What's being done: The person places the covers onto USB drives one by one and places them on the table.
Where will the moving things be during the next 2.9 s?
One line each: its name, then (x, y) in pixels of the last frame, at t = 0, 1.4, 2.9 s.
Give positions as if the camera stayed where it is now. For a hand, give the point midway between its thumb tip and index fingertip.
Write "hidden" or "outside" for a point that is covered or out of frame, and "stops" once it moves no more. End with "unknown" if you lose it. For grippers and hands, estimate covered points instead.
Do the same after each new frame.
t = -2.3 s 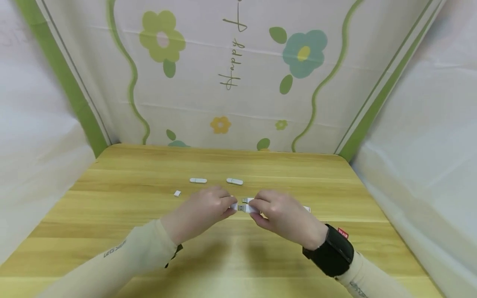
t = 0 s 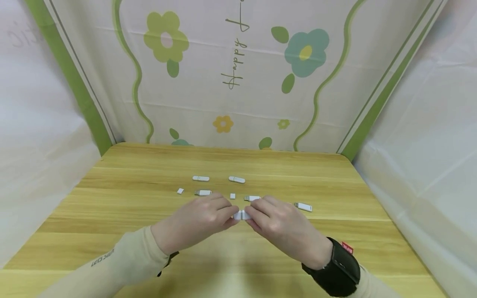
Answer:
white USB drive: (247, 215) (256, 199) (270, 175)
white USB cap: (238, 215) (249, 199) (264, 174)
left hand: (233, 219) (246, 205) (262, 178)
right hand: (246, 216) (257, 203) (270, 177)

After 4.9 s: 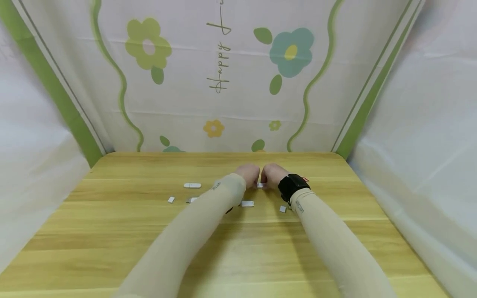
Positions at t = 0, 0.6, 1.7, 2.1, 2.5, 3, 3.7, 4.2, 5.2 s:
white USB drive: (193, 200) (193, 200) (193, 200) (193, 200) (192, 199) (191, 200) (198, 198) (211, 198) (226, 229)
white USB cap: (171, 199) (171, 199) (171, 199) (171, 198) (171, 198) (173, 198) (179, 199) (186, 201) (210, 228)
left hand: (256, 186) (245, 183) (176, 192) (166, 199) (167, 200) (167, 201) (173, 205) (179, 207) (201, 231)
right hand: (264, 187) (263, 184) (210, 189) (198, 196) (191, 201) (190, 203) (196, 203) (206, 203) (222, 233)

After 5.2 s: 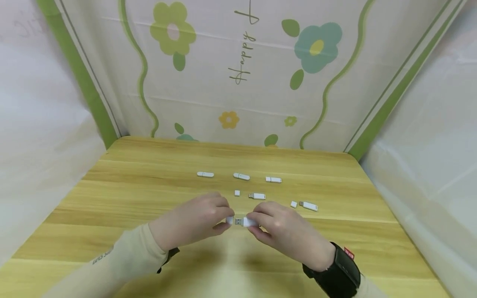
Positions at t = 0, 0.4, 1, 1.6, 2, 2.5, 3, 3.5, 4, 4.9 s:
white USB drive: (248, 222) (250, 225) (248, 224) (248, 220) (246, 219) (245, 220) (241, 217) (229, 197) (215, 183) (202, 186)
white USB cap: (230, 220) (234, 224) (237, 224) (238, 219) (235, 218) (235, 220) (232, 216) (220, 196) (207, 182) (197, 186)
left hand: (227, 223) (230, 226) (232, 226) (236, 221) (233, 223) (233, 219) (228, 214) (218, 198) (205, 187) (193, 190)
right hand: (249, 227) (250, 230) (246, 228) (245, 224) (244, 223) (242, 224) (239, 219) (227, 201) (212, 187) (201, 190)

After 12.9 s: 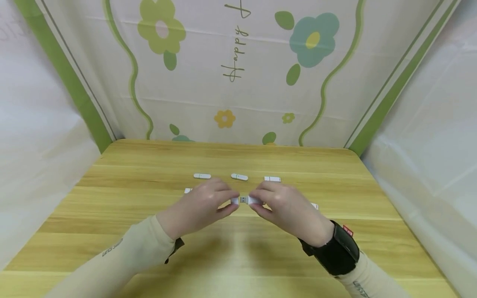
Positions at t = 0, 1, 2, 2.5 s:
white USB drive: (252, 200) (247, 202) (240, 214) (240, 224)
white USB cap: (235, 200) (235, 202) (231, 215) (231, 224)
left hand: (237, 205) (236, 206) (229, 217) (227, 229)
right hand: (251, 206) (246, 206) (240, 218) (238, 228)

